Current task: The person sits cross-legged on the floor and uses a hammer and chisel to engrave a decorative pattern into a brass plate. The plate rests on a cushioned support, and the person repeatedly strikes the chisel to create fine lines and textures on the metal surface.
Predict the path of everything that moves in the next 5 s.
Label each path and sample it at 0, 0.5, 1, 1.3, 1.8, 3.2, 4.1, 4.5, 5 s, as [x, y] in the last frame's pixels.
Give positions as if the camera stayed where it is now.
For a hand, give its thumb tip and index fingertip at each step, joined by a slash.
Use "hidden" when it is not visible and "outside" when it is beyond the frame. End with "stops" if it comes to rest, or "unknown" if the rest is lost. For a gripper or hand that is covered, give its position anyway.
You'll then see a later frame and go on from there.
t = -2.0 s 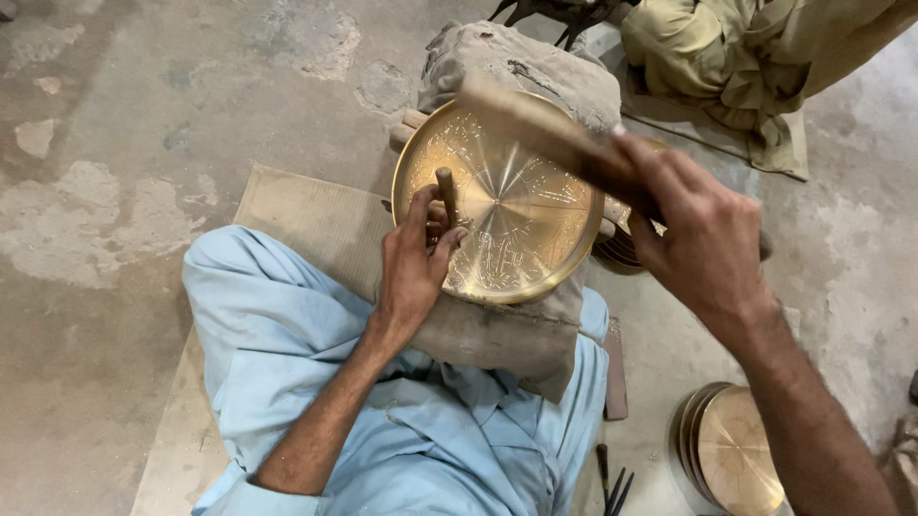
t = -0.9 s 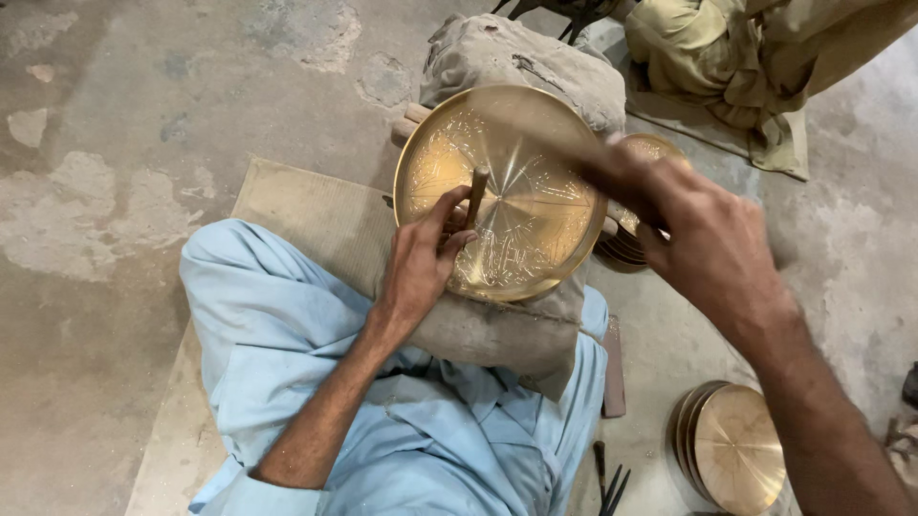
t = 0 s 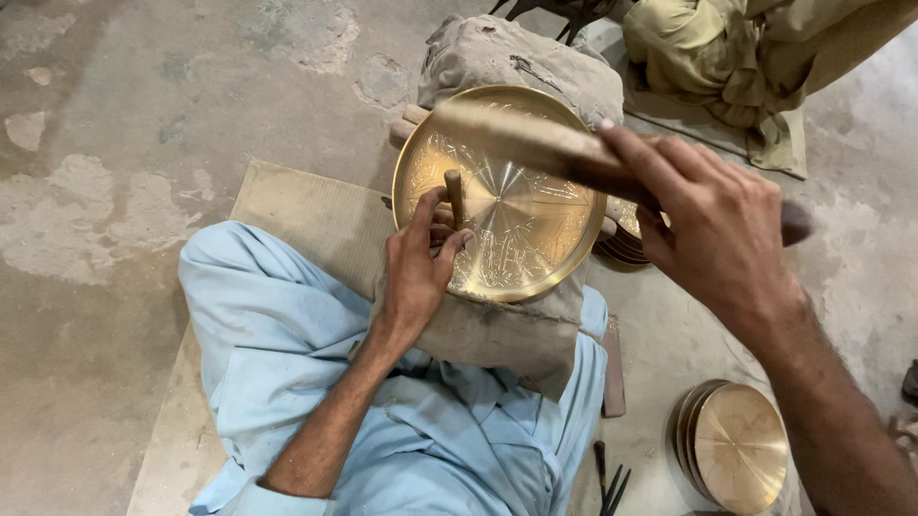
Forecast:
long wooden mallet stick: [617, 169] [631, 182] [644, 193] [648, 191] [640, 171] [559, 135] [595, 143] [545, 131] [583, 130]
small engraving chisel: [456, 201] [466, 197] [478, 202] [502, 212] [403, 183] [421, 185] [413, 193] [423, 188] [427, 185]
left hand: [468, 232]/[451, 188] [474, 232]/[461, 188] [472, 235]/[473, 188] [477, 243]/[496, 196] [429, 215]/[395, 174] [442, 208]/[414, 177] [443, 211]/[411, 190] [446, 210]/[421, 183] [445, 213]/[415, 169]
right hand: [645, 196]/[614, 129] [643, 210]/[611, 146] [661, 219]/[633, 161] [646, 249]/[652, 182] [611, 211]/[640, 185] [575, 155]/[539, 93] [573, 147]/[516, 99] [592, 149]/[540, 99] [601, 152]/[558, 81]

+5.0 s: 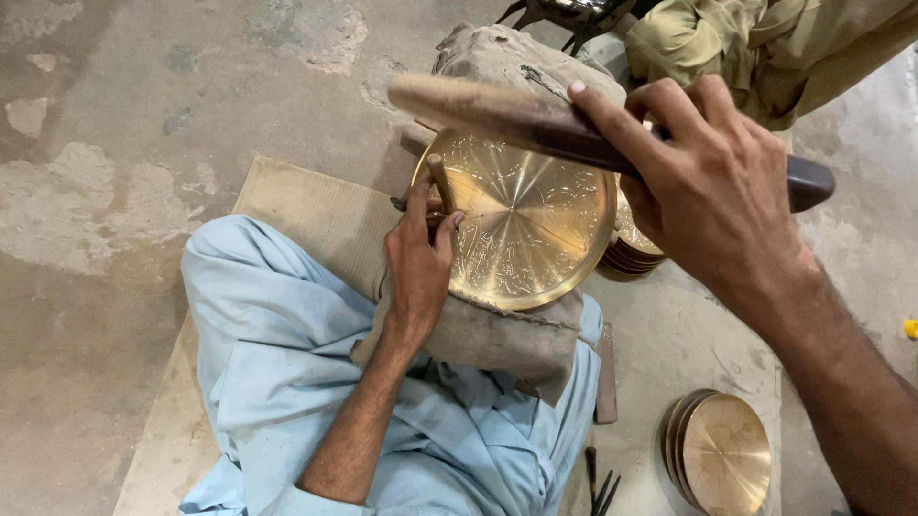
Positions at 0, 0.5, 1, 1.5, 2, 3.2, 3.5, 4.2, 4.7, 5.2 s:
long wooden mallet stick: [610, 140] [625, 149] [611, 158] [633, 147] [570, 147] [633, 155] [629, 159] [612, 193] [633, 240] [674, 181]
small engraving chisel: [442, 186] [436, 198] [434, 200] [437, 193] [433, 196] [444, 200] [439, 205] [431, 213] [354, 188] [464, 179]
left hand: [458, 215]/[431, 170] [459, 215]/[432, 193] [458, 217]/[422, 192] [457, 219]/[433, 188] [459, 219]/[432, 195] [460, 225]/[437, 182] [461, 227]/[433, 190] [453, 227]/[432, 202] [381, 220]/[347, 164] [475, 228]/[461, 147]
right hand: [623, 163]/[591, 92] [591, 160]/[536, 116] [582, 172]/[525, 121] [612, 151]/[562, 105] [589, 161]/[538, 109] [633, 159]/[580, 109] [606, 167]/[551, 117] [587, 202]/[545, 155] [602, 266]/[617, 257] [620, 214]/[643, 206]

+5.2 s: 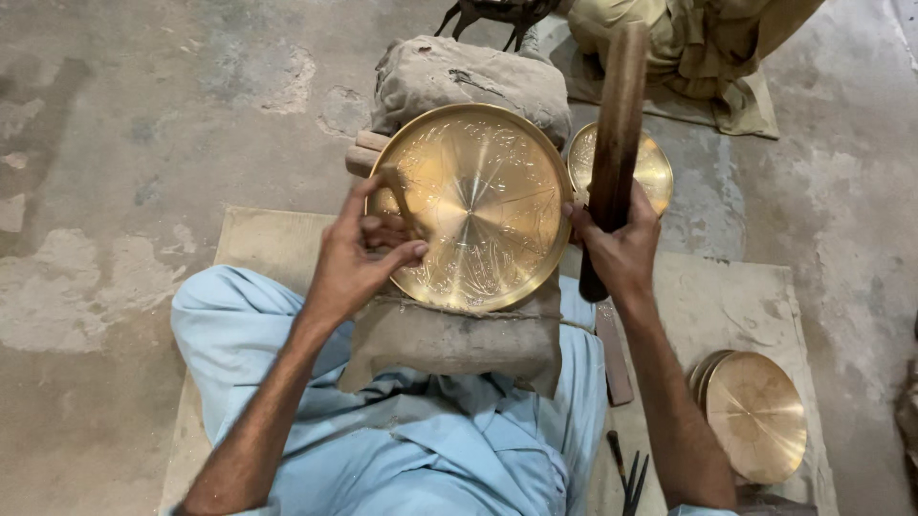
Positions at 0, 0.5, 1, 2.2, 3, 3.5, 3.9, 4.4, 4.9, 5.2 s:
long wooden mallet stick: [612, 161] [650, 235] [610, 273] [663, 269] [594, 257] [626, 243] [585, 258] [584, 267] [640, 251] [542, 160]
small engraving chisel: [402, 204] [501, 234] [513, 246] [514, 249] [503, 235] [503, 237] [501, 241] [499, 240] [417, 214] [414, 218]
left hand: [423, 247]/[392, 174] [482, 261]/[508, 213] [484, 267]/[519, 229] [482, 265]/[517, 234] [475, 257]/[504, 216] [477, 257]/[507, 220] [476, 259]/[506, 224] [469, 257]/[499, 222] [438, 239]/[411, 203] [435, 239]/[411, 212]
right hand: [567, 204]/[589, 191] [570, 295]/[582, 285] [590, 311]/[615, 288] [623, 308]/[641, 284] [601, 312]/[623, 264] [630, 288]/[640, 235] [618, 302]/[622, 244] [612, 307]/[618, 255] [522, 318]/[538, 297] [551, 256]/[571, 194]

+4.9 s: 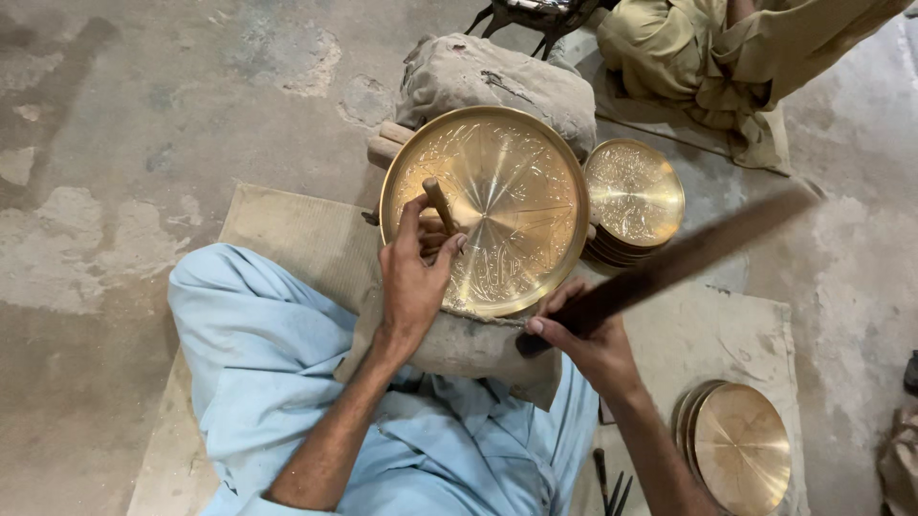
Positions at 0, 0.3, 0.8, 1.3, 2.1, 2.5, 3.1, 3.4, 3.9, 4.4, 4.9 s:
long wooden mallet stick: [663, 269] [578, 169] [554, 160] [518, 127] [592, 174] [571, 161] [621, 186] [622, 193] [630, 195] [629, 197] [636, 201]
small engraving chisel: [442, 209] [438, 212] [437, 214] [445, 210] [455, 209] [456, 210] [476, 209] [462, 217] [468, 218] stops
left hand: [460, 236]/[437, 197] [457, 236]/[437, 206] [459, 232]/[437, 215] [464, 236]/[444, 202] [466, 239]/[450, 200] [470, 237]/[453, 201] [472, 242]/[470, 198] [471, 241]/[454, 202] [475, 245]/[462, 206] [473, 250]/[457, 209] [477, 255]/[464, 214]
right hand: [536, 324]/[555, 305] [576, 265]/[603, 205] [582, 191]/[545, 124] [591, 176]/[561, 114] [610, 188]/[571, 125] [616, 196]/[579, 129] [644, 217]/[618, 138] [627, 206]/[587, 153] [638, 202]/[591, 154] [637, 205]/[590, 158] [649, 212]/[599, 164]

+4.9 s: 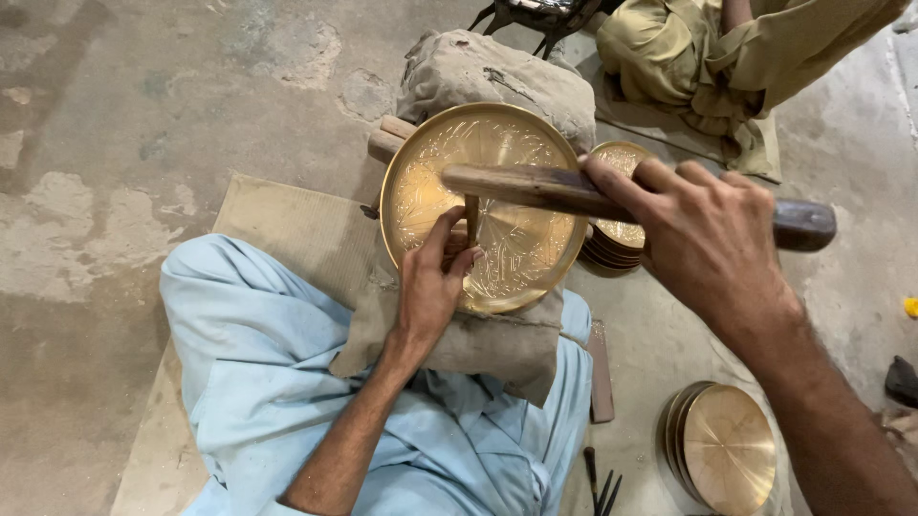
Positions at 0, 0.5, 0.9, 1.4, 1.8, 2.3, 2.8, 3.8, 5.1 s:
long wooden mallet stick: [635, 201] [634, 202] [588, 165] [594, 169] [633, 202] [639, 231] [612, 269] [634, 175] [632, 279]
small engraving chisel: [472, 219] [472, 221] [471, 220] [469, 220] [467, 227] [500, 234] [517, 233] [318, 226] [508, 205]
left hand: [476, 251]/[465, 210] [479, 250]/[465, 208] [479, 252]/[466, 209] [479, 253]/[469, 211] [483, 256]/[466, 215] [485, 259]/[498, 214] [494, 258]/[519, 219] [344, 262]/[319, 214] [501, 240]/[509, 197]
right hand: [648, 212]/[601, 164] [655, 215]/[603, 169] [642, 209]/[609, 145] [646, 219]/[616, 152] [651, 212]/[603, 167] [661, 244]/[630, 196] [639, 316]/[644, 267] [586, 215]/[615, 193] [593, 329]/[609, 309]

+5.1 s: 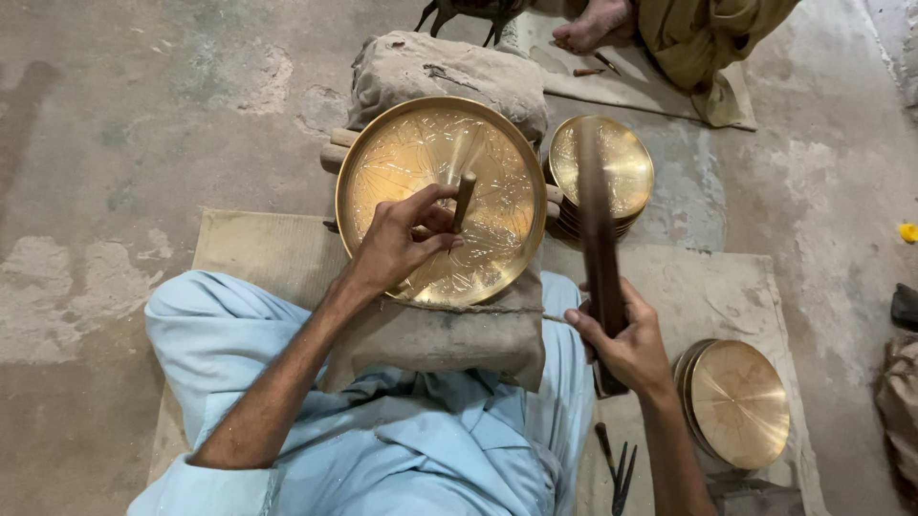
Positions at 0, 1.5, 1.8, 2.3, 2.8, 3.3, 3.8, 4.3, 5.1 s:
long wooden mallet stick: [601, 258] [626, 244] [602, 252] [586, 254] [608, 248] [608, 255] [602, 252] [602, 260] [608, 255]
small engraving chisel: [462, 205] [499, 227] [496, 228] [489, 225] [484, 225] [480, 226] [479, 226] [477, 229] [503, 239]
left hand: [461, 241]/[462, 196] [468, 254]/[501, 216] [467, 252]/[497, 211] [466, 253]/[489, 207] [462, 253]/[483, 209] [463, 254]/[480, 209] [462, 256]/[477, 211] [460, 259]/[479, 216] [477, 260]/[509, 225]
right hand: [569, 315]/[584, 291] [617, 298]/[632, 232] [614, 294]/[631, 231] [615, 296]/[621, 224] [610, 286]/[622, 215] [630, 290]/[616, 221] [622, 286]/[610, 218] [620, 296]/[608, 226] [597, 309]/[631, 258]

